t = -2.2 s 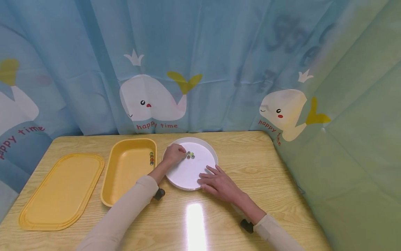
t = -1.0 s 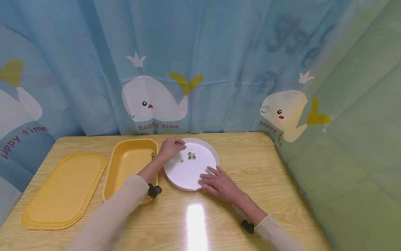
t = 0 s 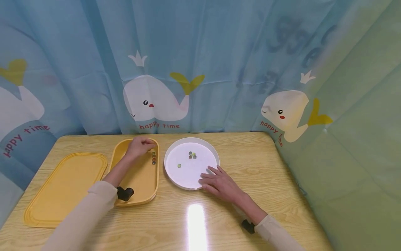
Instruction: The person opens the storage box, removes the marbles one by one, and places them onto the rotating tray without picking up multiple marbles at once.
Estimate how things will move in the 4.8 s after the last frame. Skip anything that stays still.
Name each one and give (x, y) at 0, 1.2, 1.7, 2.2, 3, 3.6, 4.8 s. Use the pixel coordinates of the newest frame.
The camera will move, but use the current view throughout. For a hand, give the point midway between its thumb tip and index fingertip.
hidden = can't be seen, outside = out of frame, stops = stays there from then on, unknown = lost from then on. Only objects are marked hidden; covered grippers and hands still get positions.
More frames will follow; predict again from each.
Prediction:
teal glass marble: (154, 153) (154, 153) (154, 153) (154, 153) (149, 143) (153, 141) (185, 148)
left hand: (153, 145) (152, 153) (152, 153) (152, 153) (148, 143) (151, 140) (184, 149)

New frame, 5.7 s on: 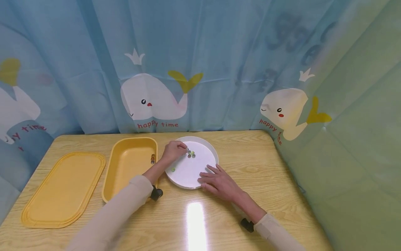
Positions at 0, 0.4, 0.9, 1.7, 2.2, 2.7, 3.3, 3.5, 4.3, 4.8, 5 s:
left hand: (186, 150) (186, 152) (186, 153) (186, 153) (186, 153) (186, 152) (183, 145) (181, 143) (157, 144) (151, 149) (151, 151)

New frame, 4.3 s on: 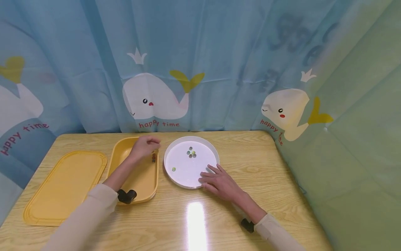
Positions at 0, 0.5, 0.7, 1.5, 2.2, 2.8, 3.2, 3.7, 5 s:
dark green glass marble: (154, 155) (154, 155) (154, 155) (154, 154) (154, 155) (155, 154) (154, 153) (153, 149) (162, 143)
left hand: (158, 144) (152, 148) (152, 150) (151, 153) (153, 155) (153, 155) (152, 153) (151, 150) (160, 143)

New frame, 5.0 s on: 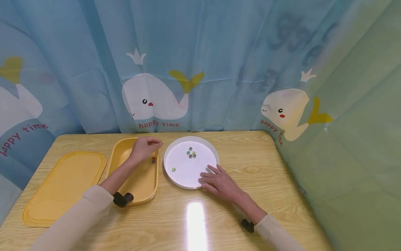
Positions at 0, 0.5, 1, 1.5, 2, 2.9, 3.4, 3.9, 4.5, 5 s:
dark green glass marble: (162, 144) (172, 145) (184, 151) (187, 155) stops
left hand: (160, 144) (172, 146) (183, 152) (186, 156) (185, 156) (187, 157) (187, 158) (187, 157) (181, 143) (160, 144)

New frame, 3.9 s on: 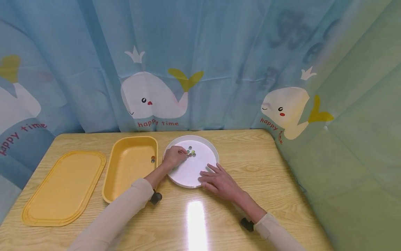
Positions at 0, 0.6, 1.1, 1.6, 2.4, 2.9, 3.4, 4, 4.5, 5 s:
red glass marble: (153, 158) (153, 158) (153, 158) (153, 158) (153, 158) (153, 158) (153, 158) (152, 153) (152, 146) (162, 145)
left hand: (186, 156) (180, 142) (160, 143) (152, 147) (151, 155) (152, 158) (152, 160) (151, 154) (151, 146) (160, 146)

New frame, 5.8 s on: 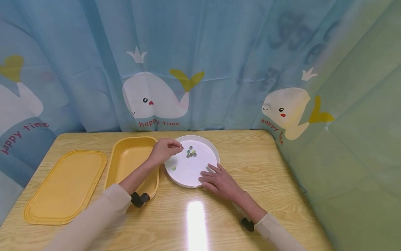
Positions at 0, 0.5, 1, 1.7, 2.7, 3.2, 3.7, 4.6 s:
left hand: (181, 149) (186, 149) (186, 151) stops

